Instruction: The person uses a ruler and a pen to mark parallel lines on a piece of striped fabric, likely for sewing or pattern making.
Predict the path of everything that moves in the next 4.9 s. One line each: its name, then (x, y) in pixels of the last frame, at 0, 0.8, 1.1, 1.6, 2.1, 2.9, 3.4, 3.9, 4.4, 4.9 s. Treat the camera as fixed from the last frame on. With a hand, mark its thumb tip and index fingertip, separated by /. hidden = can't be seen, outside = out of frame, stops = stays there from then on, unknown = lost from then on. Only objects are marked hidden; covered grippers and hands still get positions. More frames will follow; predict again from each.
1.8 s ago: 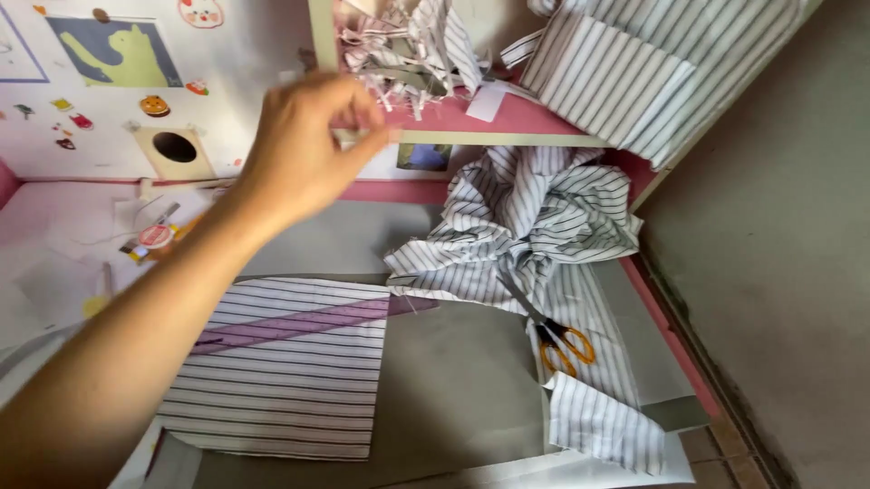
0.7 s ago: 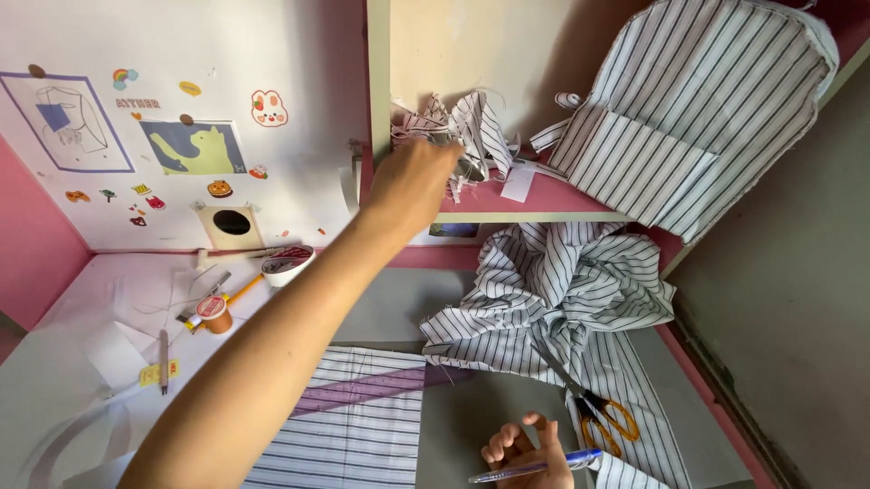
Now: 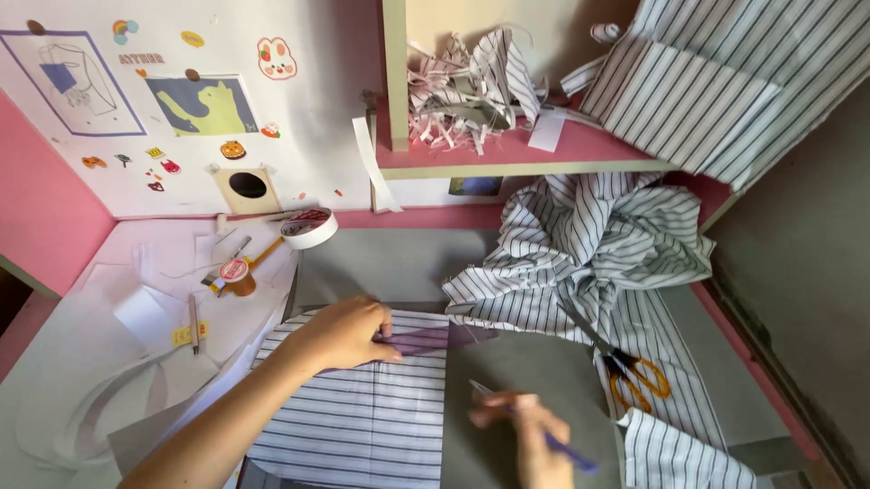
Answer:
translucent purple ruler: (405, 344) (402, 396) (405, 388) (429, 375) (429, 373) (431, 386) (439, 411) (600, 402) (629, 289) (399, 357)
blue ballpoint pen: (537, 429) (470, 368) (489, 323) (524, 336) (538, 320) (511, 353) (458, 399) (592, 372) (660, 403) (445, 336)
striped fabric panel with rounded end: (351, 403) (351, 403) (351, 403) (351, 403) (351, 403) (351, 403) (348, 392) (298, 336) (427, 393) (438, 384)
left hand: (398, 364)/(388, 336) (421, 384)/(420, 315) (414, 415)/(429, 319) (429, 423)/(439, 314) (430, 422)/(439, 314) (377, 307)/(364, 296) (310, 334)/(295, 329) (315, 251)/(319, 281) (457, 407)/(491, 423) (370, 372)/(366, 381)
right hand: (532, 397)/(494, 397) (442, 374)/(442, 327) (468, 327)/(466, 296) (502, 302)/(492, 294) (521, 291)/(519, 281) (472, 318)/(470, 317) (460, 386)/(442, 386) (557, 364)/(557, 348) (606, 363)/(593, 350) (438, 347)/(434, 322)

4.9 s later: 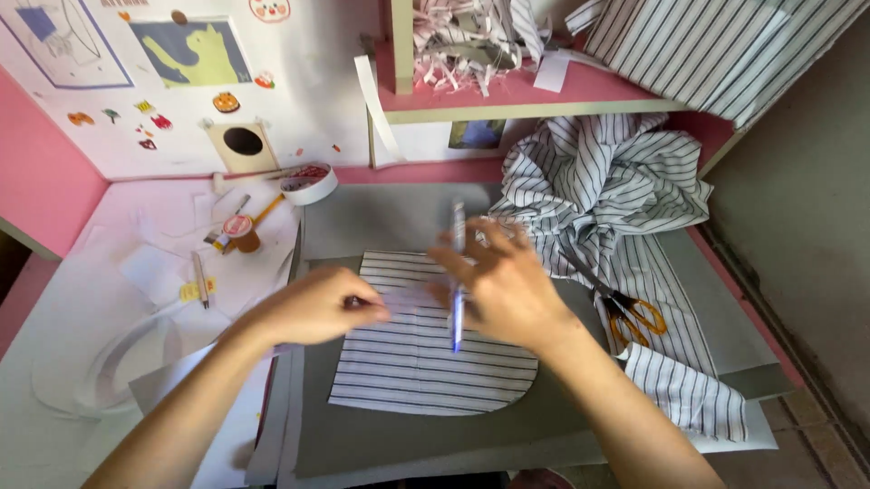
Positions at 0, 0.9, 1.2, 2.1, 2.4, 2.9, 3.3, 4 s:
translucent purple ruler: (415, 299) (356, 337) (356, 327) (349, 306) stops
blue ballpoint pen: (458, 278) (544, 274) (427, 247) (439, 251) (435, 252) (431, 257) (431, 255) (433, 241)
left hand: (386, 316)/(381, 325) (373, 367)/(380, 264) (366, 365)/(363, 260) (361, 364)/(355, 260) stops
right hand: (451, 289)/(446, 265) (512, 264)/(534, 273) (413, 225)/(393, 240) (433, 212)/(426, 212) (420, 217)/(428, 203) (413, 224)/(422, 211) (410, 224)/(409, 221) (450, 208)/(419, 229)

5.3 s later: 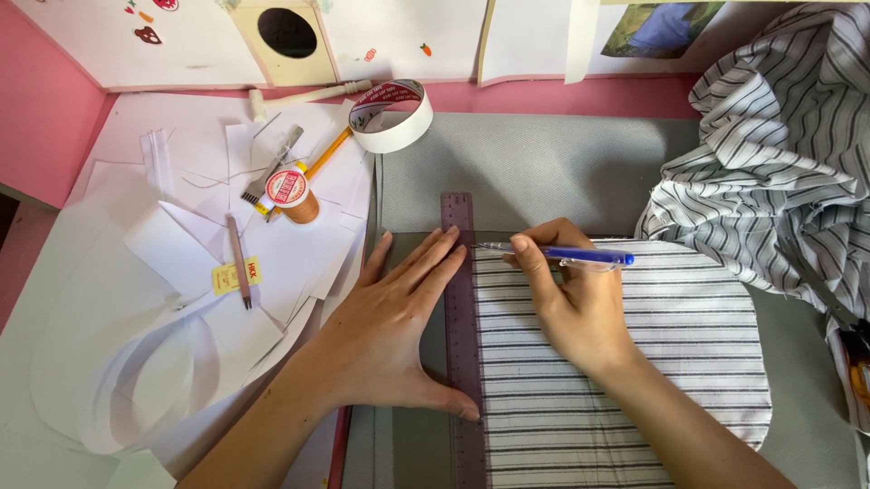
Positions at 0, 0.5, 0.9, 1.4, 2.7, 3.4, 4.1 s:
translucent purple ruler: (464, 342) (462, 354) (462, 376) (464, 393) stops
blue ballpoint pen: (555, 253) (525, 289) (504, 335) outside (518, 360) (518, 205) (540, 283)
right hand: (516, 243)/(517, 249) (487, 275)/(492, 265) (468, 315)/(485, 308) outside (483, 382)/(502, 401) (482, 215)/(503, 230) (505, 276)/(495, 263)

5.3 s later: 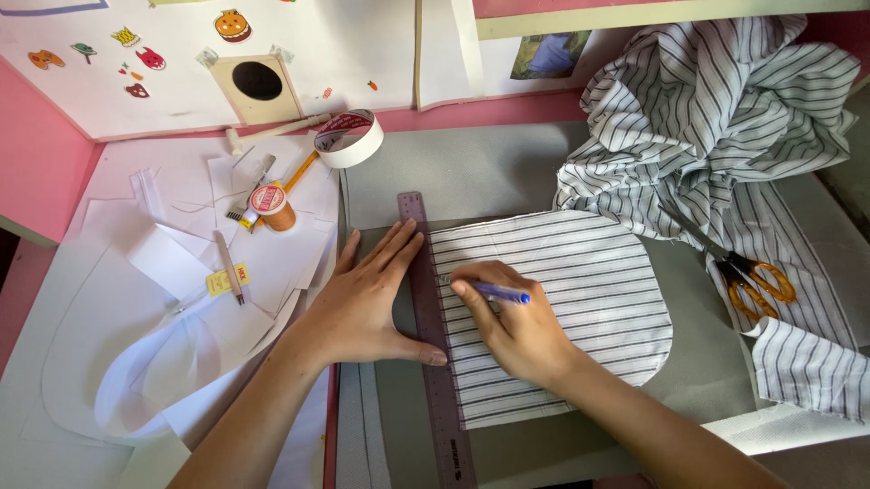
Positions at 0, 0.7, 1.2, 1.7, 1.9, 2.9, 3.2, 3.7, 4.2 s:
translucent purple ruler: (434, 337) (436, 342) (435, 339) (435, 340) (435, 340) (380, 331) (369, 352) (439, 355) (533, 359)
blue ballpoint pen: (489, 289) (537, 447) (514, 355) (504, 367) (506, 367) (654, 296) (633, 286) (598, 409) (627, 423)
striped fabric panel with rounded end: (548, 316) (548, 316) (548, 316) (548, 316) (548, 316) (518, 339) (514, 353) (464, 372) (469, 379)
left hand: (445, 363)/(420, 233) (445, 363)/(422, 234) (443, 365)/(421, 234) (444, 365)/(421, 233) (444, 362)/(422, 234) (396, 271)/(358, 222) (370, 245)/(365, 223) (422, 274)/(427, 241) (530, 299)/(514, 229)
right hand: (458, 288)/(454, 275) (494, 443)/(489, 442) (478, 368)/(504, 388) (470, 383)/(481, 394) (468, 388)/(488, 403) (625, 306)/(639, 309) (597, 296)/(622, 306) (570, 388)/(608, 419) (576, 411)/(611, 431)

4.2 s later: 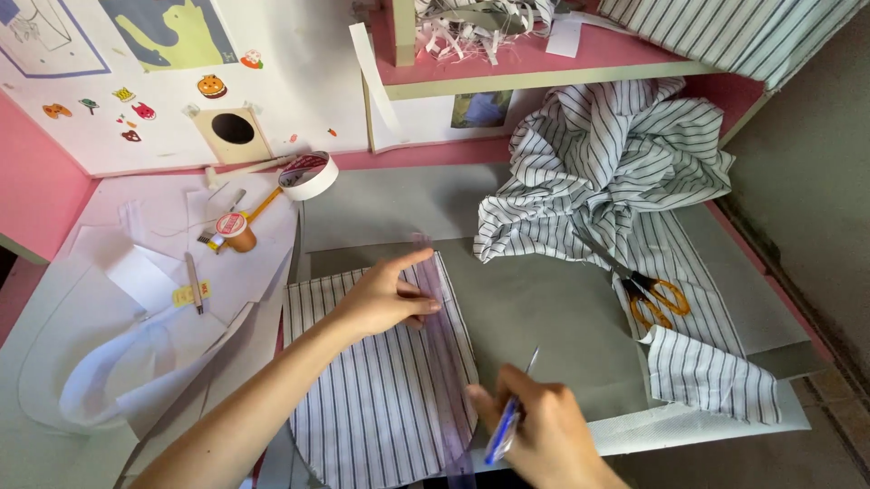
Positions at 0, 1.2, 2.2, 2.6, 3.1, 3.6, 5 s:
translucent purple ruler: (443, 360) (207, 363) (289, 375) (291, 376) (303, 372) (312, 371) (334, 331)
blue ballpoint pen: (511, 410) (409, 285) (562, 321) (607, 307) (499, 449) (477, 351) (413, 232)
striped fabric panel with rounded end: (381, 374) (381, 382) (447, 317) (461, 277) (425, 344) (410, 331) (436, 290)
left hand: (438, 307)/(433, 251) (255, 291)/(262, 256) (343, 302)/(346, 273) (348, 300)/(352, 268) (333, 293)/(332, 270) (334, 291)/(325, 269) (350, 388)/(331, 263)
right hand: (469, 400)/(499, 419) (416, 310)/(412, 293) (534, 323)/(551, 327) (566, 296)/(598, 306) (463, 413)/(499, 430) (455, 424)/(434, 341) (408, 205)/(377, 228)

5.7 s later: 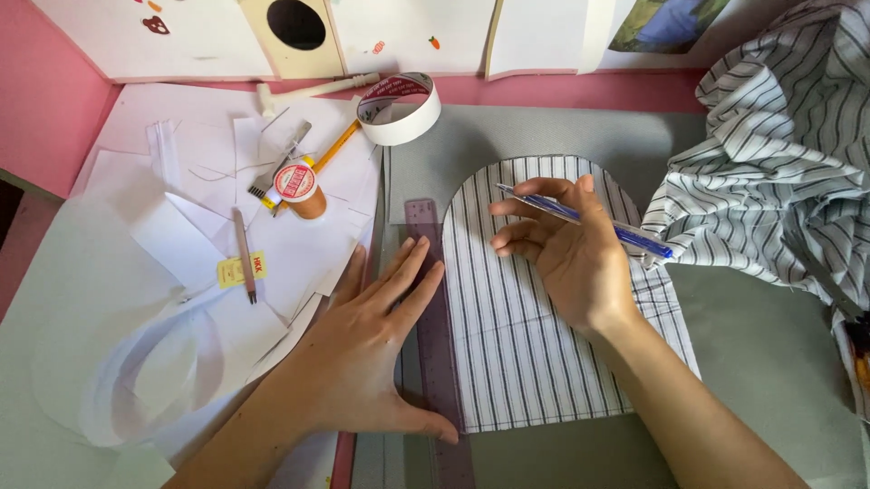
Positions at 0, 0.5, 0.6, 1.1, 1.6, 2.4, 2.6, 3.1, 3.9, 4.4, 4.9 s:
blue ballpoint pen: (587, 221) (583, 220) (584, 220) (583, 217) (582, 216) (599, 257) (587, 284) (572, 332) (539, 374) (537, 372) (541, 355)
right hand: (589, 178)/(521, 196) (587, 177)/(521, 195) (584, 177)/(522, 196) (586, 174)/(520, 191) (581, 175)/(524, 186) (555, 207)/(522, 253) (513, 265)/(513, 270) (489, 324)/(531, 355) (454, 371)/(518, 393) (452, 371)/(515, 389) (462, 357)/(524, 370)

